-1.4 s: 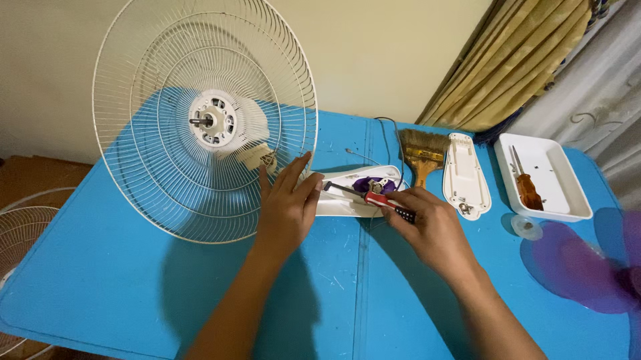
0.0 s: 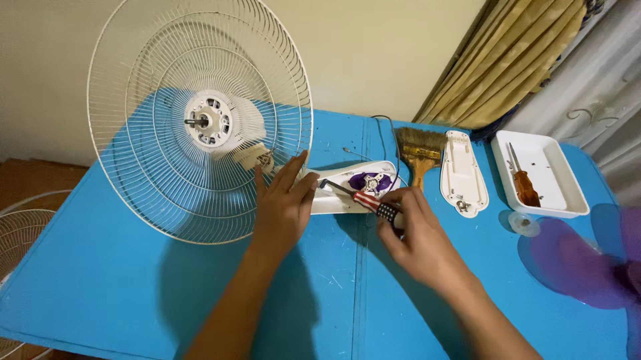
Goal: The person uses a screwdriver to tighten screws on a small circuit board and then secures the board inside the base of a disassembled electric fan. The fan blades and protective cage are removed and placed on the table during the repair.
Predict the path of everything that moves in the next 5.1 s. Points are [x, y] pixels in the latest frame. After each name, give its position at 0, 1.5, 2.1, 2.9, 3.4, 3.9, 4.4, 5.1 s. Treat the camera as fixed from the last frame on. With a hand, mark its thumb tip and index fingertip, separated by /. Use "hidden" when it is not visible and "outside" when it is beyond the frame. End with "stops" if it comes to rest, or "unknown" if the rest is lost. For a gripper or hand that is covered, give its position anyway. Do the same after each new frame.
screwdriver with stars-and-stripes handle: [368, 202] [457, 202] [443, 210] stops
right hand: [379, 222]/[387, 201] [461, 225]/[469, 208] [428, 235]/[441, 212] [341, 204]/[329, 185] [330, 197]/[330, 185] [343, 201]/[342, 198] [339, 201]/[329, 190] [340, 199]/[329, 189]

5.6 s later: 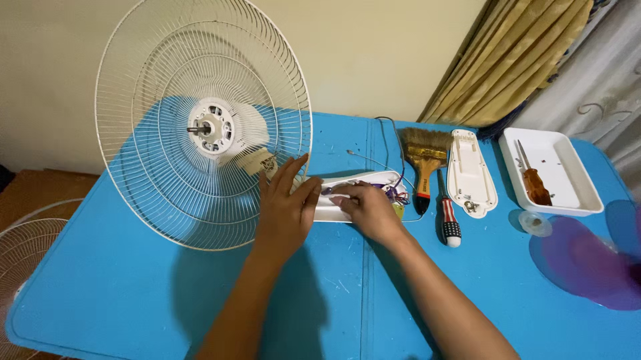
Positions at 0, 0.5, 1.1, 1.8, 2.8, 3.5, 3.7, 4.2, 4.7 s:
right hand: [336, 203]/[333, 195] [331, 199]/[334, 194] [335, 192]/[345, 187] [339, 196]/[333, 178] [347, 194]/[331, 187] [342, 196]/[317, 188] [348, 202]/[322, 189] [335, 198]/[332, 187] [336, 194]/[336, 184]

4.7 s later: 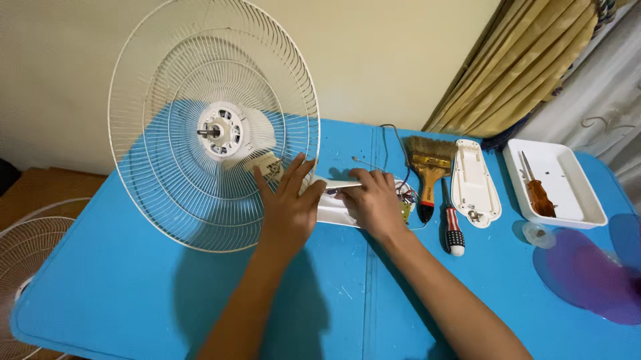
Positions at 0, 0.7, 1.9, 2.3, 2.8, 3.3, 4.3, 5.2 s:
left hand: [315, 196]/[321, 186] [319, 193]/[322, 186] [342, 224]/[323, 187] [334, 221]/[324, 188] [332, 221]/[325, 187] [332, 215]/[328, 187] [346, 220]/[323, 183] [343, 228]/[324, 186]
right hand: [341, 199]/[341, 189] [364, 206]/[341, 190] [361, 205]/[341, 190] [363, 206]/[342, 192] [359, 205]/[342, 191] [357, 205]/[343, 191] [340, 196]/[348, 192] [341, 193]/[347, 192]

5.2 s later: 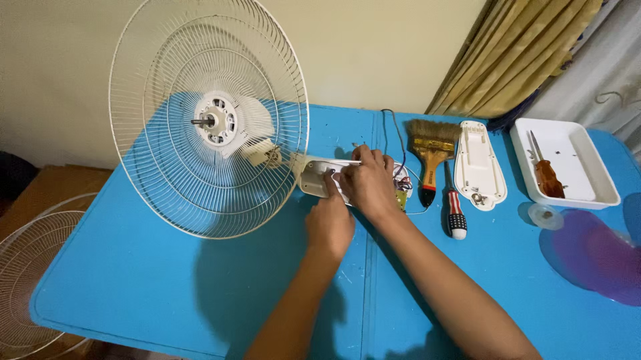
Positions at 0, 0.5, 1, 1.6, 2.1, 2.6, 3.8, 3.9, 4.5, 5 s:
white electric fan with rear cage and open base: [238, 141] [238, 142] [238, 141] [237, 142] [237, 142] [238, 142] [250, 141] [252, 142] [256, 139] [257, 139]
left hand: [341, 214]/[322, 173] [340, 204]/[322, 171] [344, 205]/[323, 171] [347, 212]/[325, 175] [317, 199]/[304, 173] [310, 196]/[301, 163] [338, 202]/[328, 172] [339, 204]/[329, 176] [344, 214]/[341, 191] [341, 207]/[335, 204]
right hand: [338, 180]/[345, 179] [341, 182]/[343, 177] [336, 178]/[341, 175] [338, 178]/[341, 173] [339, 184]/[339, 174] [335, 187]/[335, 173] [454, 193]/[455, 184] [484, 194]/[484, 189] [506, 204]/[510, 197] [484, 191]/[485, 189]

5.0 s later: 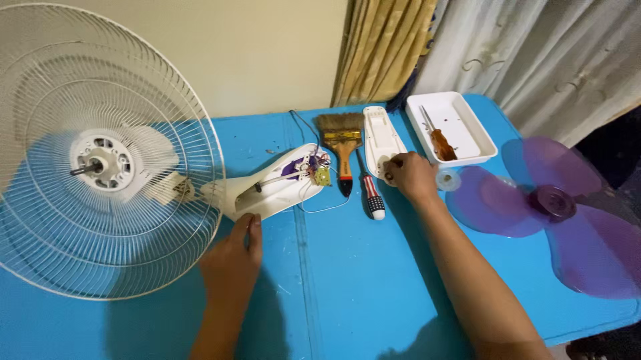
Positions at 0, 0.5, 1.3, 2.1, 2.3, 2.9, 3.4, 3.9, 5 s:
screwdriver with stars-and-stripes handle: [371, 186] [371, 186] [371, 186] [371, 186] [371, 186] [371, 186] [371, 186] hidden [366, 163]
white electric fan with rear cage and open base: [138, 173] [128, 179] [122, 181] [110, 186] [107, 186] [106, 184] [105, 183] [103, 182] [116, 182]
left hand: [256, 221]/[250, 219] [239, 221]/[231, 199] [231, 218]/[216, 188] [223, 219]/[210, 188] [221, 219]/[207, 188] [223, 219]/[207, 189] [222, 220]/[207, 191] [219, 217]/[198, 192] [224, 215]/[201, 193]
right hand: [390, 168]/[391, 167] [385, 171]/[388, 169] [389, 163]/[395, 163] [259, 209]/[257, 204] [248, 205]/[245, 199] [250, 208]/[248, 202] [245, 206]/[248, 199] [322, 185]/[329, 178] [375, 171]/[375, 159]

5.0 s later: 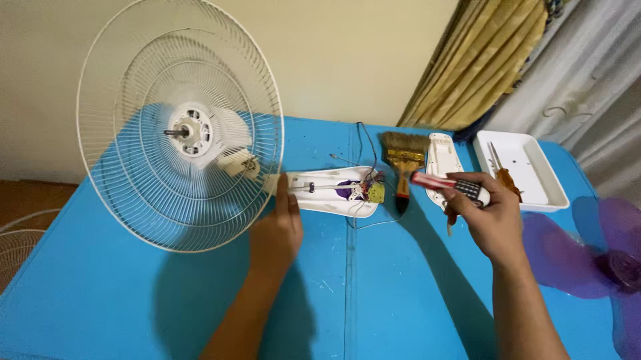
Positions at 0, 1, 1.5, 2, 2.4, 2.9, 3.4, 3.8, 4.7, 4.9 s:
screwdriver with stars-and-stripes handle: [437, 183] [370, 189] [373, 198] [367, 196] [369, 195] [369, 195] [365, 196] [358, 196] [344, 187] [345, 183]
right hand: [449, 192]/[450, 181] [394, 178]/[389, 181] [396, 185]/[391, 188] [391, 186]/[388, 186] [392, 184]/[390, 184] [392, 184]/[389, 183] [385, 188]/[386, 186] [370, 198]/[377, 183] [345, 184]/[371, 176] [369, 163]/[367, 162]

